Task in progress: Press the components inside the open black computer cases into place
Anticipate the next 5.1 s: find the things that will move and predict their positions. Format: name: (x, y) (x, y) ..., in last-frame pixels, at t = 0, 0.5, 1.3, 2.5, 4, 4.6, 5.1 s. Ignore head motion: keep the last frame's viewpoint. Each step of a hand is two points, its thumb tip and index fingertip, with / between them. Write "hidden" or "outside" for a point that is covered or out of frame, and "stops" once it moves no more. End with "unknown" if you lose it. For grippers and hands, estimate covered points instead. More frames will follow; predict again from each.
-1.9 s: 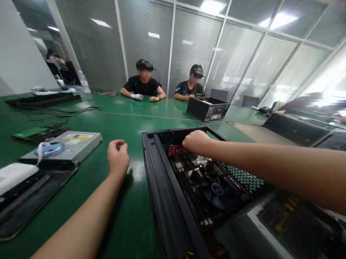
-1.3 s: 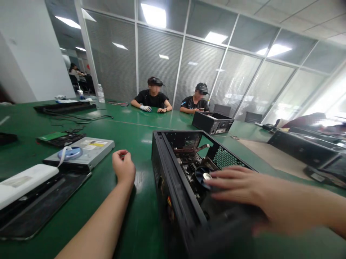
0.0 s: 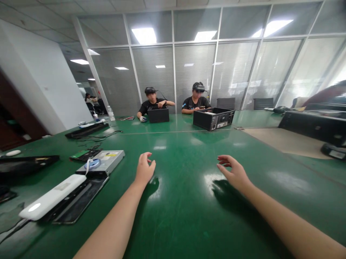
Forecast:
left hand: (153, 161)/(152, 155) (154, 161)/(152, 155) (150, 166)/(152, 161) (149, 160)/(147, 158) (141, 154)/(143, 154) (146, 156)/(145, 155) (147, 155)/(145, 156)
right hand: (218, 164)/(219, 158) (214, 169)/(213, 162) (214, 171)/(211, 164) (213, 172)/(210, 163) (193, 162)/(195, 152) (190, 154)/(188, 152) (191, 155)/(190, 154)

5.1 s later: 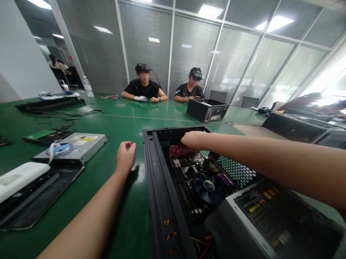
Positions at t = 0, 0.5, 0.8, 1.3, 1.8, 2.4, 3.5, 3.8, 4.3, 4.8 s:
open black computer case with red card: (216, 196) (201, 189) (165, 132) (156, 94) stops
left hand: (136, 145)/(133, 145) (132, 145)/(130, 145) (128, 144)/(124, 144) (131, 145)/(127, 144) (137, 147)/(136, 146) (141, 149)/(139, 149) (142, 151)/(140, 150) (142, 151)/(141, 150) (142, 152)/(141, 153) (116, 145)/(120, 143)
right hand: (189, 148)/(187, 147) (241, 245)/(218, 220) (176, 134)/(165, 114) (182, 156)/(181, 143) (214, 166)/(212, 159) (213, 168)/(210, 162) (212, 169)/(209, 163) (212, 169)/(209, 162) (211, 169)/(209, 163) (182, 158)/(181, 139)

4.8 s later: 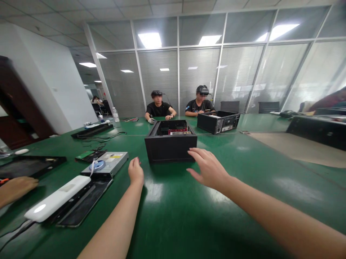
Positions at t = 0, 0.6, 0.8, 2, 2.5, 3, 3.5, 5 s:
open black computer case with red card: (171, 142) (175, 151) (193, 186) (227, 214) (196, 192) (169, 118) stops
left hand: (137, 159)/(140, 158) (136, 158)/(138, 159) (139, 158)/(140, 159) (148, 159)/(147, 159) (144, 159)/(143, 160) (146, 159)/(144, 159) (151, 160)/(148, 159) (156, 163)/(154, 161)
right hand: (190, 168)/(188, 152) (186, 158)/(181, 139) (233, 220)/(206, 171) (199, 175)/(201, 168) (242, 230)/(199, 199) (184, 150)/(182, 143) (221, 183)/(216, 170) (222, 182)/(217, 174)

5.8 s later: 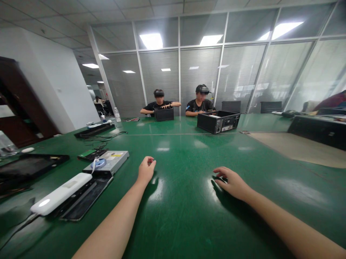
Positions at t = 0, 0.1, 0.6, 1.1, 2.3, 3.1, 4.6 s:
open black computer case with red card: (164, 114) (164, 114) (164, 114) (164, 114) (160, 127) (162, 129) (228, 206)
left hand: (155, 161)/(154, 160) (155, 161)/(154, 162) (155, 161)/(154, 162) (152, 159)/(151, 160) (156, 163)/(156, 163) (155, 163)/(155, 162) (159, 156)/(168, 157)
right hand: (217, 181)/(214, 173) (217, 181)/(214, 173) (217, 180)/(213, 168) (215, 181)/(211, 167) (174, 129)/(174, 123) (174, 129)/(174, 124) (202, 172)/(196, 162)

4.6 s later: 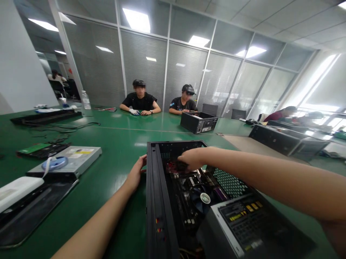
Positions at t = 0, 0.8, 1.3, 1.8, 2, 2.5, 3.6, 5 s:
open black computer case with red card: (208, 205) (208, 205) (208, 205) (194, 199) (176, 181) (151, 113) stops
left hand: (144, 157)/(153, 158) (150, 159)/(154, 157) (148, 159)/(154, 156) (132, 154)/(140, 158) (108, 157)/(112, 157) (119, 155)/(122, 157) (144, 163)/(142, 167) (148, 167)/(147, 171)
right hand: (188, 173)/(182, 163) (184, 158)/(178, 156) unknown

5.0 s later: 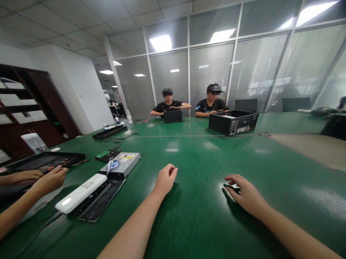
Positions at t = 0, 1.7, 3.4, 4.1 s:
open black computer case with red card: (173, 117) (173, 117) hidden (179, 125)
left hand: (177, 170)/(176, 174) (164, 161)/(165, 163) (159, 161)/(160, 163) (160, 161)/(161, 163)
right hand: (229, 188)/(226, 182) (220, 179)/(219, 173) unknown

